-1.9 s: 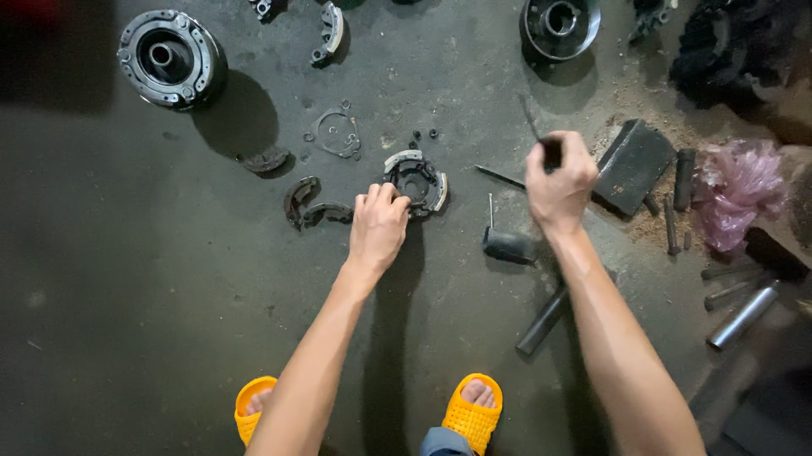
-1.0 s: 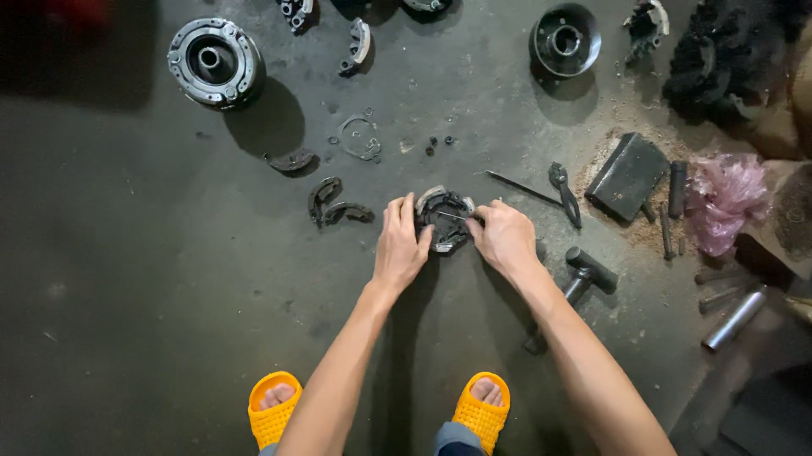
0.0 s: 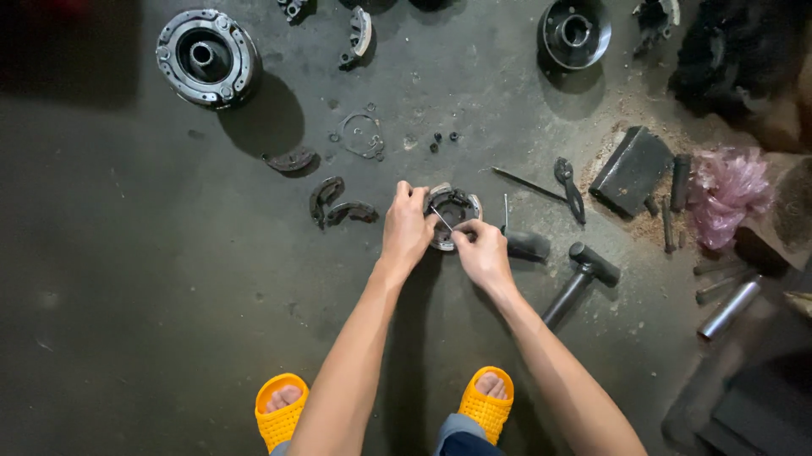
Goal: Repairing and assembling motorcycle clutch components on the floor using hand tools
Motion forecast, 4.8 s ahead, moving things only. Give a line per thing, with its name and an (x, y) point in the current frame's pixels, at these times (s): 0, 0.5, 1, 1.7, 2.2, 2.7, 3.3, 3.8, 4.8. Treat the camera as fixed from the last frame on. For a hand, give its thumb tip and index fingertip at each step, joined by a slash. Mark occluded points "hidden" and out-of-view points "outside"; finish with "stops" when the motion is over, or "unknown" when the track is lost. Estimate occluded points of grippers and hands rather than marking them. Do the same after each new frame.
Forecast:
round clutch plate with three pale-lined shoes: (450, 217) (452, 215) (455, 217) (447, 221) (449, 235) (458, 224) (448, 228) (462, 224) (454, 225)
thin metal hook tool: (448, 225) (448, 222) (447, 224) hidden hidden (487, 206) (468, 230) (460, 227) hidden
left hand: (436, 221)/(427, 194) (437, 222)/(428, 194) (438, 224)/(428, 198) (438, 220)/(429, 205) (437, 215)/(429, 208) (446, 220)/(430, 207) (442, 247)/(422, 223) (447, 232)/(440, 198) (448, 224)/(440, 209)
right hand: (456, 236)/(453, 232) (458, 236)/(456, 228) (453, 235)/(449, 230) (453, 228)/(453, 231) (446, 207)/(450, 212) (496, 222)/(498, 216) (478, 237)/(478, 234) (469, 237)/(466, 232) (461, 225)/(467, 228)

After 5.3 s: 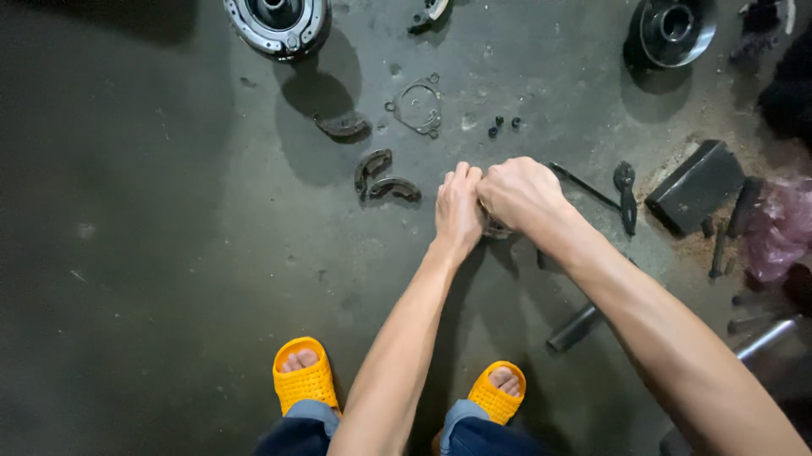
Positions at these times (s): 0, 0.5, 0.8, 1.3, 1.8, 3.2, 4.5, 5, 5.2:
round clutch plate with three pale-lined shoes: (494, 220) (505, 224) (496, 215) (497, 196) (501, 209) (503, 216) (496, 232) (509, 229) (501, 231)
thin metal hook tool: hidden hidden (550, 195) (519, 208) (511, 206) (499, 220) hidden (599, 184) (591, 186)
left hand: (478, 198)/(478, 190) (491, 208)/(482, 195) (488, 231)/(488, 187) (492, 231)/(467, 199) (485, 218)/(483, 182) (485, 218)/(478, 194) (489, 218)/(482, 201) (503, 237)/(492, 198) (497, 269)/(487, 205)
right hand: (493, 194)/(506, 202) (507, 183)/(516, 191) (558, 204)/(563, 207) (528, 216)/(528, 214) (513, 213)/(514, 213) (508, 233)/(501, 224) (511, 207)/(517, 213) (614, 193)/(615, 177) (612, 201)/(628, 187)

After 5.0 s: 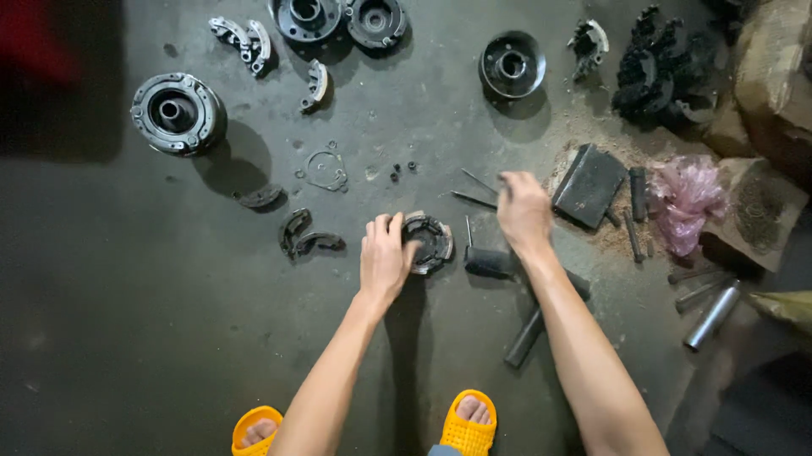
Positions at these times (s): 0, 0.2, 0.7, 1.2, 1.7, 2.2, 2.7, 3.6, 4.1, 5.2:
round clutch plate with three pale-lined shoes: (422, 243) (415, 247) (397, 228) (397, 234) (403, 235) (404, 232) (401, 234) (404, 234) (394, 228) (385, 219)
thin metal hook tool: (488, 187) (488, 191) (473, 202) stops
dark metal pliers: (513, 193) (515, 191) (608, 205) (474, 252) (445, 241) (435, 238) (445, 234) (442, 238) (447, 229) (470, 212)
left hand: (420, 251)/(400, 218) (421, 282)/(395, 226) (405, 263)/(370, 214) (405, 267)/(379, 212) (409, 268)/(381, 214) (407, 264)/(379, 213) (400, 260)/(392, 218) (412, 262)/(376, 217) (386, 270)/(390, 216) (389, 252)/(374, 213)
right hand: (506, 192)/(503, 179) (512, 200)/(522, 185) (591, 216)/(616, 189) (444, 247)/(450, 246) (430, 228)/(425, 227) (423, 231)/(416, 231) (426, 228)/(415, 223) (419, 239)/(411, 234) (426, 228)/(421, 225) (438, 218)/(474, 203)

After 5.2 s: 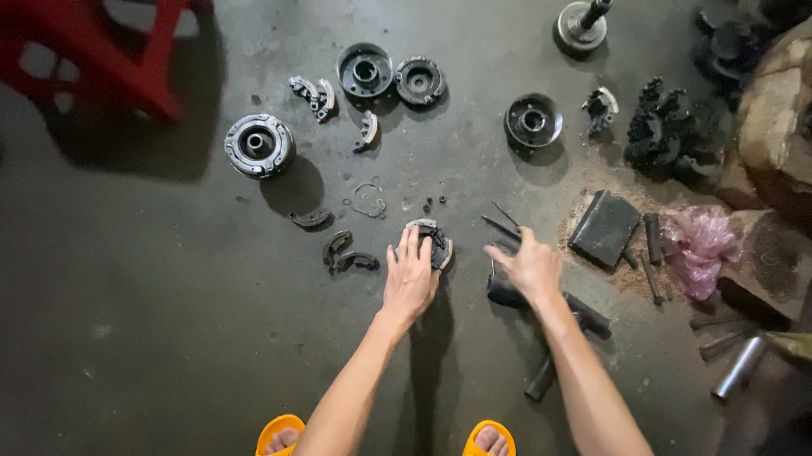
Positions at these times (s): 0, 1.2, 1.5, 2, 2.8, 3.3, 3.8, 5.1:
round clutch plate with three pale-lined shoes: (428, 247) (444, 234) stops
dark metal pliers: (507, 250) (544, 247) stops
left hand: (434, 275)/(425, 238) (397, 248)/(390, 221) (398, 238)/(389, 217) (381, 200)/(373, 189) (379, 184)/(368, 179) (389, 170)/(379, 163) (392, 162)/(386, 159) (385, 149)/(374, 144)
right hand: (484, 247)/(517, 238) (481, 296)/(484, 293) (506, 287)/(506, 285) (503, 258)/(501, 249) (482, 246)/(485, 240) (512, 264)/(510, 257) (519, 267)/(517, 263) (490, 219)/(486, 213)

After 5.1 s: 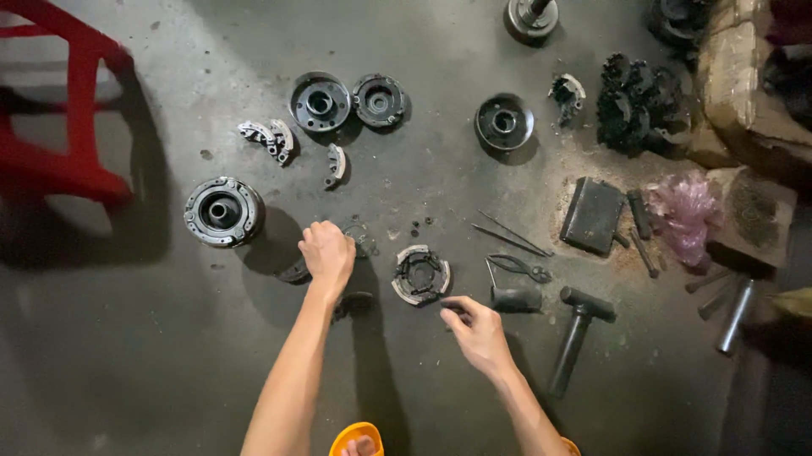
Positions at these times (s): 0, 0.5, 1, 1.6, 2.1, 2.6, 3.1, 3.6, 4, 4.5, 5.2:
thin retaining ring with three eyelets: (357, 238) (355, 222) (440, 258) (438, 265) (447, 272) (442, 282) (441, 283) (435, 283) (440, 288) stops
dark worn curved clutch shoe: (293, 272) (293, 272) (293, 272) (293, 272) (293, 272) (293, 272) (293, 272) (293, 272) (293, 272) (350, 261) (317, 292)
dark worn curved clutch shoe: (344, 284) (344, 284) (344, 284) (344, 284) (344, 284) (344, 284) (344, 284) (344, 284) (344, 284) (344, 284) (327, 295)
dark worn curved clutch shoe: (354, 300) (354, 300) (354, 300) (354, 300) (354, 300) (354, 300) (354, 300) (354, 300) (370, 305) (391, 310) (411, 303)
left hand: (344, 239)/(332, 236) (360, 223)/(360, 214) (428, 271)/(424, 261) (432, 291)/(427, 282) (416, 284)/(415, 276) (424, 279)/(412, 281) (422, 281)/(412, 286) (416, 281)/(407, 288) (378, 299)/(378, 294) (346, 293)/(341, 278) (340, 315)/(320, 298)
right hand: (445, 316)/(442, 305) (441, 297)/(439, 287) (471, 271)/(467, 270) (465, 278)/(465, 271) (472, 266)/(470, 265) (461, 268)/(464, 270) (460, 266)/(471, 262) (452, 271)/(465, 267) (456, 269)/(461, 267) (397, 327)/(401, 308) (419, 329)/(425, 315)

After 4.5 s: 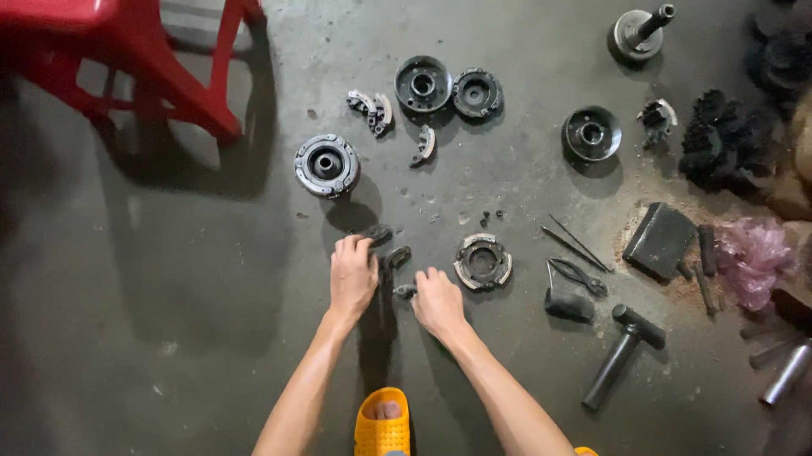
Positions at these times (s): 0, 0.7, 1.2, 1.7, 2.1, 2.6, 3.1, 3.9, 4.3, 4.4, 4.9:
round clutch plate with three pale-lined shoes: (482, 262) (482, 262) (482, 262) (482, 262) (482, 262) (482, 262) (482, 262) (520, 141) (546, 125) stops
dark metal pliers: (580, 276) (580, 276) (580, 276) (580, 276) (580, 276) (580, 276) (580, 276) (580, 276) (603, 190) (607, 174) (648, 162)
thin retaining ring with three eyelets: (482, 262) (482, 262) (482, 262) (482, 262) (482, 262) (482, 262) (482, 262) (520, 140) (546, 125) stops
dark worn curved clutch shoe: (374, 237) (361, 266) (444, 306) (499, 322) (545, 249) (747, 74) hidden hidden hidden hidden hidden
dark worn curved clutch shoe: (395, 261) (387, 271) (485, 316) (549, 331) (598, 236) (765, 61) hidden hidden hidden hidden hidden
dark worn curved clutch shoe: (407, 291) (534, 297) (593, 318) (652, 350) (724, 240) (780, 58) hidden hidden hidden hidden hidden
left hand: (374, 259)/(372, 243) (364, 281)/(347, 262) (425, 319)/(440, 292) (472, 350)/(480, 336) (471, 299)/(490, 265) (337, 298)/(333, 273) (339, 278)/(339, 257) (486, 208)/(487, 197) (467, 176)/(468, 174) (455, 166)/(455, 161) (446, 148)/(445, 140)
right hand: (416, 303)/(423, 284) (442, 304)/(448, 292) (469, 284)/(461, 272) (480, 352)/(462, 317) (526, 255)/(521, 222) (781, 50)/(795, 53) (685, 71)/(699, 49) (510, 189)/(520, 182) (578, 183)/(581, 176) (601, 202)/(612, 193) (635, 194)/(645, 180)

